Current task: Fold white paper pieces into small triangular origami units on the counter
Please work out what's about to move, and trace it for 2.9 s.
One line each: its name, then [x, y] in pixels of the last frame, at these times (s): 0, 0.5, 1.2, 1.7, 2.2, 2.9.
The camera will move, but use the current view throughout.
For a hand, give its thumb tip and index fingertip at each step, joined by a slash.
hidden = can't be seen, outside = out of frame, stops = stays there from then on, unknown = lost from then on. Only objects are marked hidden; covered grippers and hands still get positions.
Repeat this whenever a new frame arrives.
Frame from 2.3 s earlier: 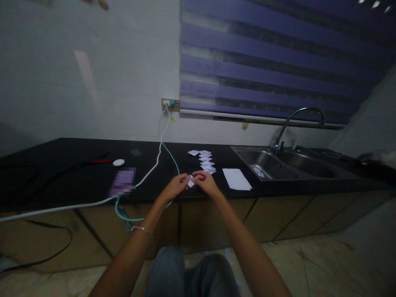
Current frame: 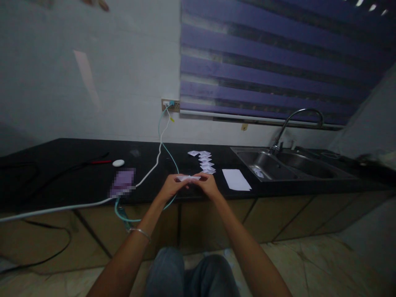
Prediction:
small folded white paper piece: [189, 178] [190, 178] [192, 177] [188, 178] [191, 159] [191, 158]
right hand: [192, 180]/[192, 178] [194, 179]/[194, 178] [193, 180]/[193, 174] [192, 180]/[191, 179] [196, 160]/[195, 160] [194, 158]/[194, 157]

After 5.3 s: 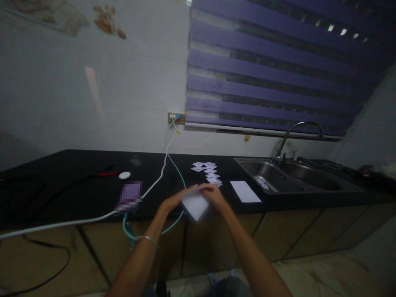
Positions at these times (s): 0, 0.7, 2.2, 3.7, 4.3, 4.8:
white paper sheet: [196, 205] [194, 194] [197, 197] stops
left hand: [196, 190]/[199, 194] [197, 190]/[197, 192] [199, 196]/[200, 195] [199, 193]/[198, 194] [196, 189]/[194, 203] [195, 188]/[194, 199]
right hand: [202, 192]/[198, 190] [201, 189]/[200, 193] [199, 189]/[199, 195] [201, 189]/[204, 198] stops

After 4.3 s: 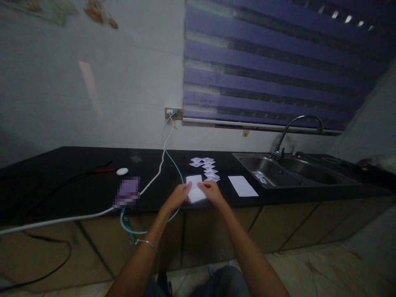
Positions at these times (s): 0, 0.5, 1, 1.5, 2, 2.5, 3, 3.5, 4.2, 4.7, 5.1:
left hand: [193, 184]/[192, 197] [192, 183]/[191, 194] [188, 179]/[188, 192] [190, 180]/[192, 191] [196, 190]/[189, 204] [195, 189]/[189, 201] [191, 185]/[191, 188] [189, 185]/[191, 185] [193, 184]/[196, 189] [193, 186]/[193, 192] [192, 186]/[189, 199]
right hand: [199, 184]/[204, 192] [198, 186]/[202, 194] [198, 186]/[204, 194] [198, 186]/[202, 194] [202, 181]/[207, 190] [203, 180]/[207, 188] [200, 184]/[205, 191] [201, 187]/[198, 188] [201, 185]/[197, 183] stops

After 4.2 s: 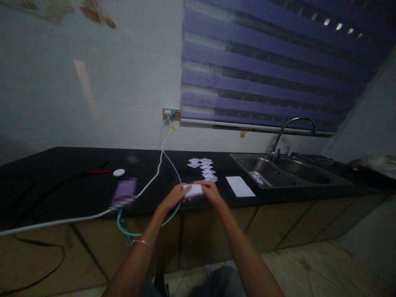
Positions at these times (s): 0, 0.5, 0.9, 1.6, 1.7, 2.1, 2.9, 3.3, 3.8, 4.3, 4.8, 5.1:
white paper sheet: [194, 190] [192, 190] [193, 190] [193, 191] [193, 190] [195, 191] [194, 198] [196, 190] stops
left hand: [191, 185]/[194, 190] [191, 187]/[191, 193] [190, 187]/[187, 199] [191, 186]/[192, 193] [190, 186]/[191, 193] [194, 189]/[190, 199] [193, 191]/[190, 197] [189, 187]/[185, 199] [189, 186]/[187, 195] [189, 185]/[189, 195] [191, 187]/[196, 183] [192, 189]/[194, 190]
right hand: [199, 186]/[194, 183] [196, 188]/[194, 184] [197, 188]/[195, 183] [197, 189]/[195, 186] [196, 187]/[195, 186] [198, 186]/[199, 193] [194, 191]/[193, 193] [198, 184]/[197, 186] [193, 192]/[194, 177] [192, 192]/[191, 188] [196, 185]/[193, 184] [198, 184]/[194, 182]

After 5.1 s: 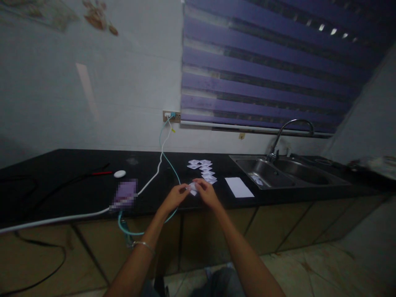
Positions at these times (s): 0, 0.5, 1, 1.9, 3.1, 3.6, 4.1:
left hand: [192, 189]/[193, 190] [191, 190]/[191, 181] [192, 189]/[194, 196] stops

